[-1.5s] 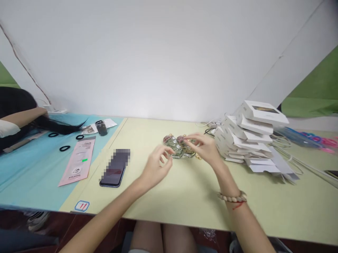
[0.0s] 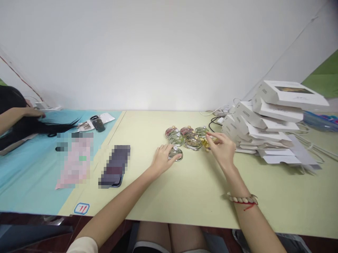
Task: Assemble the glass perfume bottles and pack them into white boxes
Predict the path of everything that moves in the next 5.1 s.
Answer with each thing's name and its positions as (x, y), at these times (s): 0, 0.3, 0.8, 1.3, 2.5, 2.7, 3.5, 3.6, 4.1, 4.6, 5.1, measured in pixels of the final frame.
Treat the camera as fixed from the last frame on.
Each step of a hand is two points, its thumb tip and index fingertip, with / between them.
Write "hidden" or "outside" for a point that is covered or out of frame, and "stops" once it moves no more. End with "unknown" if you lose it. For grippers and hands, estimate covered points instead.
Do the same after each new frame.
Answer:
small gold collar ring: (206, 135) (183, 144) (178, 147) (179, 148) (176, 145) (177, 144) (202, 147) (206, 144) hidden hidden hidden
small silver collar ring: hidden hidden hidden hidden hidden hidden hidden hidden hidden (209, 147) (202, 137)
right hand: (206, 137)/(205, 135) (185, 147)/(183, 144) (181, 151)/(178, 148) (185, 147)/(184, 138) (180, 147)/(176, 143) (181, 146)/(177, 143) (199, 148)/(201, 142) (206, 144)/(208, 140) (218, 147)/(214, 143) (211, 149)/(208, 147) (203, 139)/(202, 135)

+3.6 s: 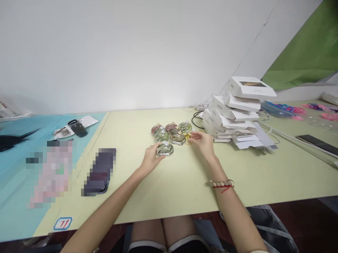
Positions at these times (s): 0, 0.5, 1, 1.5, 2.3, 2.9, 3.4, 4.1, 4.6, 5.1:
small silver collar ring: hidden hidden (192, 140) (184, 132) (167, 143) (170, 139) (171, 137) (166, 144) stops
right hand: (189, 138)/(191, 134) (200, 139)/(196, 136) (194, 142)/(192, 141) (185, 134)/(184, 130) (169, 145)/(166, 140) (171, 141)/(171, 137) (173, 140)/(169, 133) (168, 146)/(165, 141) (168, 145)/(168, 142) (170, 142)/(169, 140)

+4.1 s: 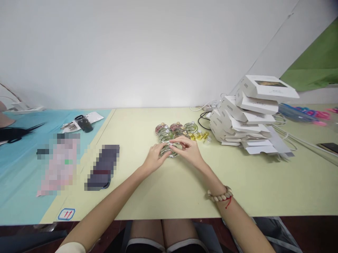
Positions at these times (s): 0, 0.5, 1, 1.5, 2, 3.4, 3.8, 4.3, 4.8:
clear perfume bottle cap: hidden hidden hidden hidden hidden hidden hidden (202, 130) (172, 140)
right hand: (171, 147)/(169, 141) (172, 146)/(172, 142) (174, 143)/(173, 140) (173, 145)/(172, 141) (170, 145)/(171, 139) (172, 146)/(167, 140) (198, 133)/(198, 128) (200, 133)/(201, 128) (176, 142)/(175, 137)

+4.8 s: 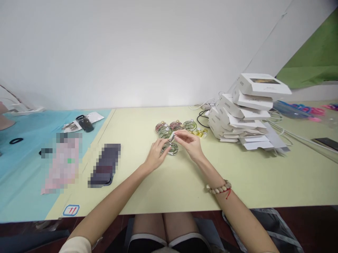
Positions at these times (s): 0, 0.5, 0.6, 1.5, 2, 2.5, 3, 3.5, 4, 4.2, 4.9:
round green glass perfume bottle with silver neck: (170, 148) (168, 147) (168, 147) (134, 133) (128, 128) stops
round pinkish glass perfume bottle with gold neck: hidden hidden hidden (183, 134) (182, 136) (168, 149) stops
clear perfume bottle cap: (172, 137) (171, 140) (171, 140) (132, 127) (126, 121) stops
small gold collar ring: hidden hidden hidden hidden hidden hidden (182, 135) (168, 142) stops
left hand: (170, 149)/(171, 140) (172, 150)/(169, 140) (171, 151)/(169, 141) (135, 134)/(131, 129) (147, 136)/(139, 125) (172, 156)/(168, 145) stops
right hand: (176, 139)/(175, 134) (172, 145)/(172, 141) (171, 145)/(170, 141) (180, 137)/(186, 129) (178, 142)/(183, 136) (182, 137)/(180, 136) (183, 138)/(181, 136) (170, 146)/(168, 142) (170, 146)/(169, 143) (170, 147)/(170, 144) (172, 145)/(170, 141)

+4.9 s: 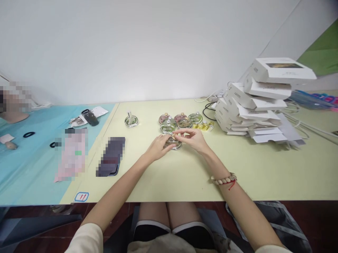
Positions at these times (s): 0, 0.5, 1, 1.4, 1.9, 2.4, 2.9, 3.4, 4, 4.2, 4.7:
round pinkish glass perfume bottle with gold neck: (173, 143) (173, 143) (174, 143) (173, 143) (173, 143) (173, 142) (150, 132) (130, 124) stops
round green glass perfume bottle: (167, 128) (167, 128) (167, 128) (167, 128) (167, 128) (167, 128) (167, 128) (167, 128) (168, 132) (167, 139) (170, 142)
yellow perfume bottle cap: hidden hidden hidden (202, 129) (200, 122) (174, 135) (149, 126) (129, 116) (127, 118) stops
left hand: (175, 146)/(175, 138) (175, 146)/(174, 137) (175, 146)/(174, 138) (175, 146)/(174, 138) (175, 146)/(174, 138) (175, 146)/(174, 139) (152, 134)/(148, 129) (138, 128)/(128, 116) (168, 139)/(164, 124) (171, 142)/(168, 133) (174, 146)/(170, 141)
right hand: (176, 138)/(174, 134) (175, 138)/(172, 135) (203, 121)/(201, 120) (205, 130)/(204, 123) (199, 122)/(199, 118) (174, 137)/(172, 133) (173, 137)/(171, 128) (179, 134)/(175, 129) (175, 140)/(172, 128) (186, 132)/(180, 127) (203, 129)/(203, 125)

